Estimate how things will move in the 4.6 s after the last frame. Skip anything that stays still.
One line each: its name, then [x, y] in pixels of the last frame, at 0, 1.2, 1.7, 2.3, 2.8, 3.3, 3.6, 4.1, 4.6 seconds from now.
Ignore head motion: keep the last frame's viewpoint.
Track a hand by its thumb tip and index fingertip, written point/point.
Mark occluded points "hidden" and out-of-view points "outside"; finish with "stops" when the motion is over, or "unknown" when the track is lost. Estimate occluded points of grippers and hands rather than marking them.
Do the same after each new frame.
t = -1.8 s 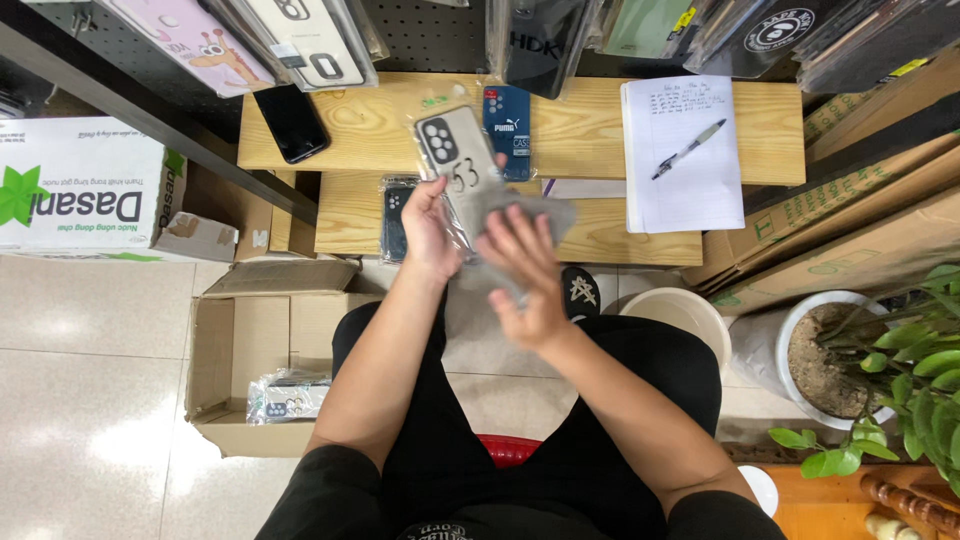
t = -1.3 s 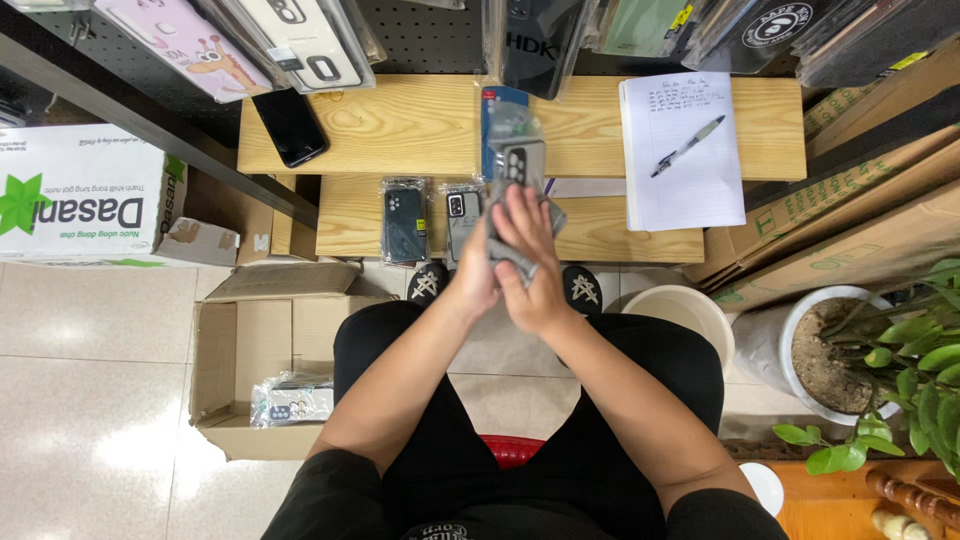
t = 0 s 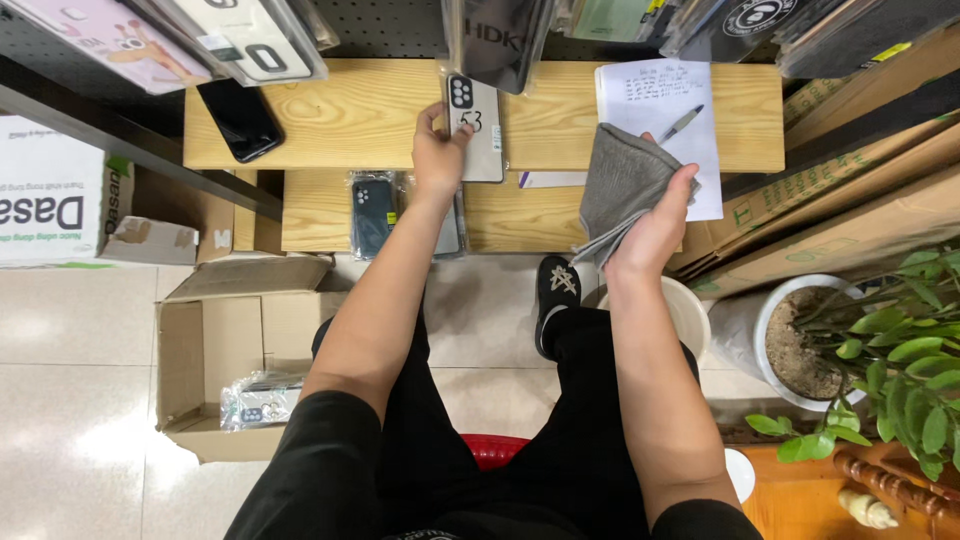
grey cleaning cloth: [622, 186] [591, 193] [592, 195] [586, 191] [530, 202] [496, 188] [487, 197] [487, 210] [537, 219]
beige phone case marked 53: [477, 129] [485, 124] [459, 122] [473, 121] stops
left hand: [475, 124]/[450, 100] [499, 187]/[483, 136] [472, 187]/[446, 136] [500, 191]/[460, 142] [507, 190]/[505, 180] [477, 175]/[468, 175] [475, 182]/[462, 182] [475, 189]/[462, 187] [538, 235]/[525, 194]
right hand: [683, 145]/[644, 142] [640, 148]/[611, 150] [642, 153]/[610, 148] [644, 164]/[596, 147] [571, 168]/[554, 178] [539, 211]/[543, 182] [527, 223]/[523, 190] [538, 222]/[536, 213] [540, 202]/[534, 195]

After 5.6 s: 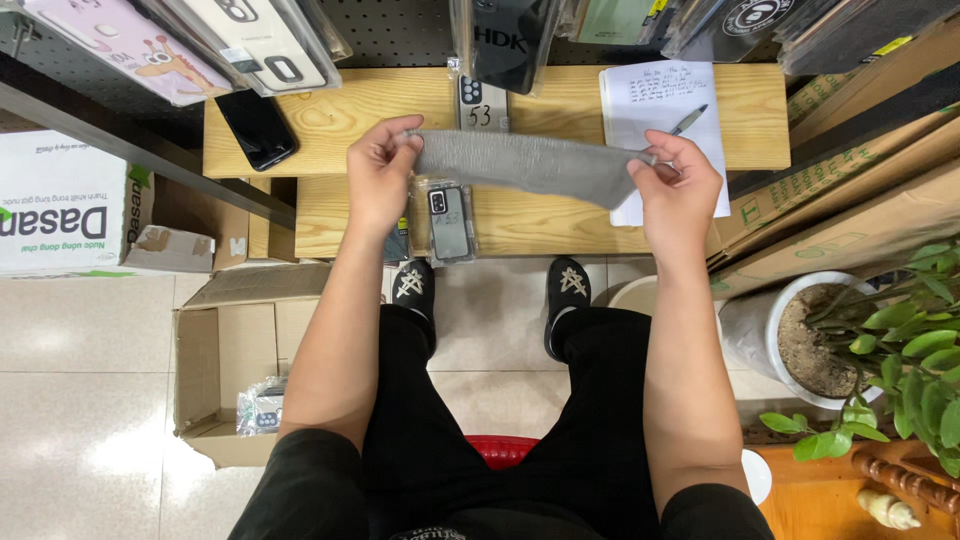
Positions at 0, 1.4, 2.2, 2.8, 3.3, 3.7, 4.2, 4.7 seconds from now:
grey cleaning cloth: [528, 164] [433, 235] [497, 259] [467, 201] [476, 185] [471, 197] [481, 184] [507, 230]
left hand: [418, 152]/[422, 128] [453, 253]/[406, 148] [514, 242]/[510, 231] [415, 157]/[397, 159] [381, 137]/[377, 149] [377, 132]/[374, 148] [394, 149]/[387, 154] [448, 224]/[449, 230]
right hand: [635, 172]/[650, 142] [493, 236]/[507, 204] [519, 238]/[516, 242] [565, 239]/[558, 235] [599, 200]/[594, 186] [586, 219]/[576, 200] [606, 204]/[597, 183] [623, 191]/[609, 184]

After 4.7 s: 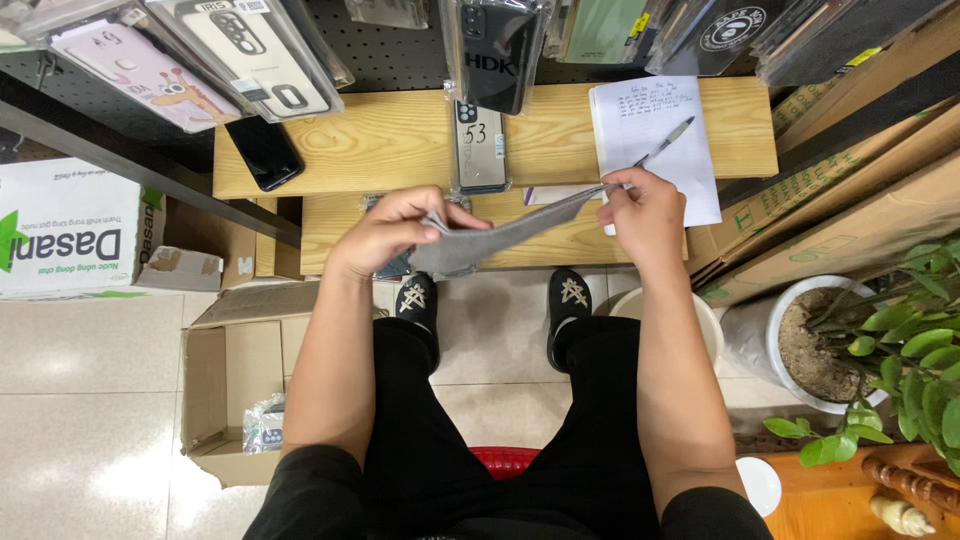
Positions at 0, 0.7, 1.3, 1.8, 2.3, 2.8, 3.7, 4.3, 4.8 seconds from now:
grey cleaning cloth: [502, 237] [566, 227] [534, 239] [505, 222] [505, 220] [516, 218] [506, 186] [498, 227] [509, 233]
left hand: [445, 232]/[446, 237] [525, 303]/[524, 308] [520, 237]/[520, 229] [495, 211]/[492, 209] [467, 208]/[462, 209] [478, 210]/[466, 160] [534, 244]/[531, 231] [477, 183]/[459, 191] [473, 180]/[481, 194]
right hand: [614, 198]/[601, 192] [592, 199]/[609, 160] [541, 232]/[528, 189] [549, 230]/[545, 236] [558, 225]/[556, 222] [567, 223]/[576, 191] [524, 210]/[506, 219] [533, 199]/[522, 203] [559, 201]/[539, 202]

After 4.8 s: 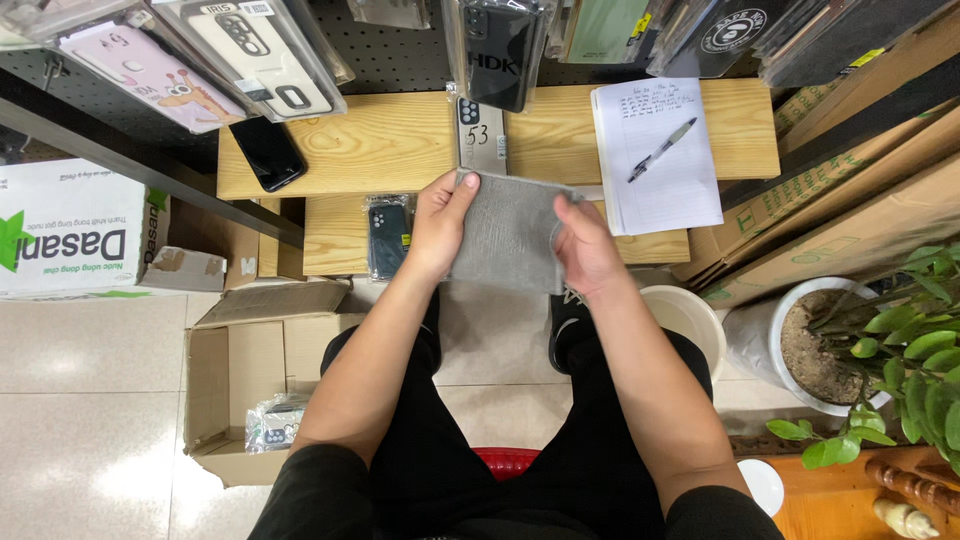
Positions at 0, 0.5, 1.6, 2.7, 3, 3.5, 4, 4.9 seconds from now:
grey cleaning cloth: [509, 233] [507, 222] [540, 215] [600, 156] [678, 151] [570, 188] [576, 179] [486, 238]
black-edged translucent phone case marked A53: [450, 240] [450, 240] [450, 240] [541, 230] [568, 260] [509, 165] [452, 196] [398, 174]
left hand: [473, 180]/[480, 194] [429, 164]/[451, 174] [469, 214]/[470, 209] [550, 256]/[526, 236] [506, 288]/[524, 235] [525, 224]/[489, 168] [501, 242]/[494, 189] [451, 210]/[465, 167]
right hand: [559, 200]/[538, 201] [581, 182]/[535, 165] [588, 189]/[554, 193] [650, 130]/[622, 128] [748, 129]/[715, 106] [600, 159]/[568, 156] [610, 188]/[594, 181] [455, 301]/[443, 250]

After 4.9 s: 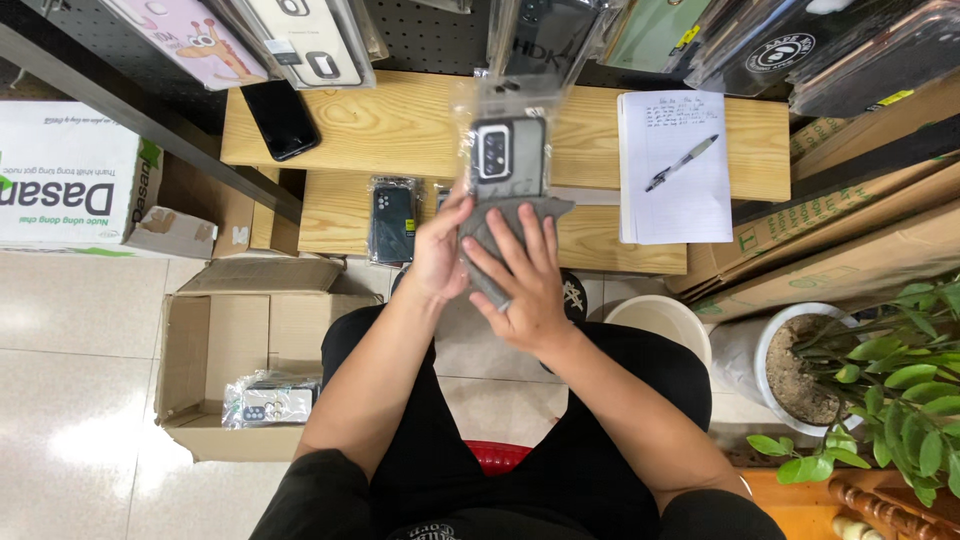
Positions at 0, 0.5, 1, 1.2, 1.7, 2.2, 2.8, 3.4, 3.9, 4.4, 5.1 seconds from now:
grey cleaning cloth: [510, 240] [584, 216] [537, 221] [519, 235] [484, 268] [552, 210] [501, 245] [556, 231] [547, 238] [530, 245] [542, 229]
black-edged translucent phone case marked A53: [509, 177] [497, 188] [547, 174] [520, 181] [440, 162] [512, 272] [485, 185] [470, 189] [502, 211] [457, 181] [494, 199]
left hand: [475, 207]/[492, 164] [497, 223]/[486, 151] [510, 252]/[536, 183] [481, 221]/[500, 171] [405, 165]/[404, 120] [518, 258]/[540, 205] [446, 195]/[466, 152] [451, 177]/[439, 144] [477, 194]/[488, 167] [428, 168]/[425, 132] [463, 181]/[465, 149]
right hand: [471, 301]/[464, 248] [618, 240]/[612, 212] [500, 276]/[502, 216] [479, 292]/[475, 236] [473, 326]/[448, 281] [527, 286]/[517, 208] [466, 304]/[452, 254] [601, 218]/[573, 207] [547, 230]/[540, 192] [537, 209]/[540, 227] [535, 232]/[514, 249]

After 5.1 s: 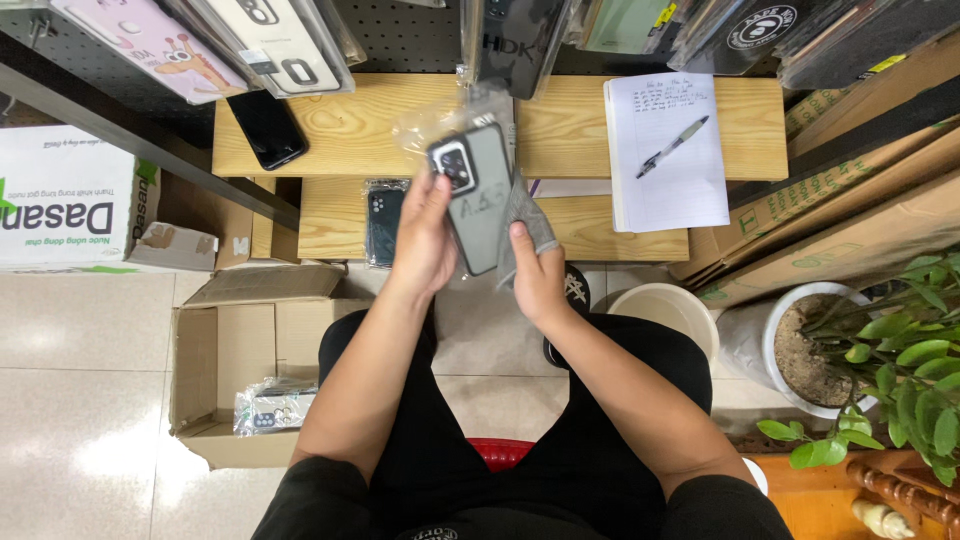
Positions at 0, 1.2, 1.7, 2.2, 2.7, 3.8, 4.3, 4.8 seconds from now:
grey cleaning cloth: [528, 225] [485, 230] [472, 243] [495, 266] [535, 199] [534, 237] [519, 215] [491, 241]
black-edged translucent phone case marked A53: [478, 198] [476, 174] [451, 172] [402, 160] [518, 288] [477, 196] [509, 204] [466, 185]
left hand: [445, 182]/[446, 149] [417, 170]/[485, 180] [420, 179]/[439, 151] [364, 148]/[368, 122] [496, 225]/[531, 201] [428, 166]/[448, 135] [464, 179]/[513, 167] [379, 134]/[456, 133]
right hand: [521, 229]/[502, 246] [452, 292]/[441, 238] [451, 307]/[432, 259] [522, 233]/[523, 249] [510, 275]/[494, 201] [557, 208]/[551, 205] [486, 270]/[473, 224] [469, 300]/[457, 272]

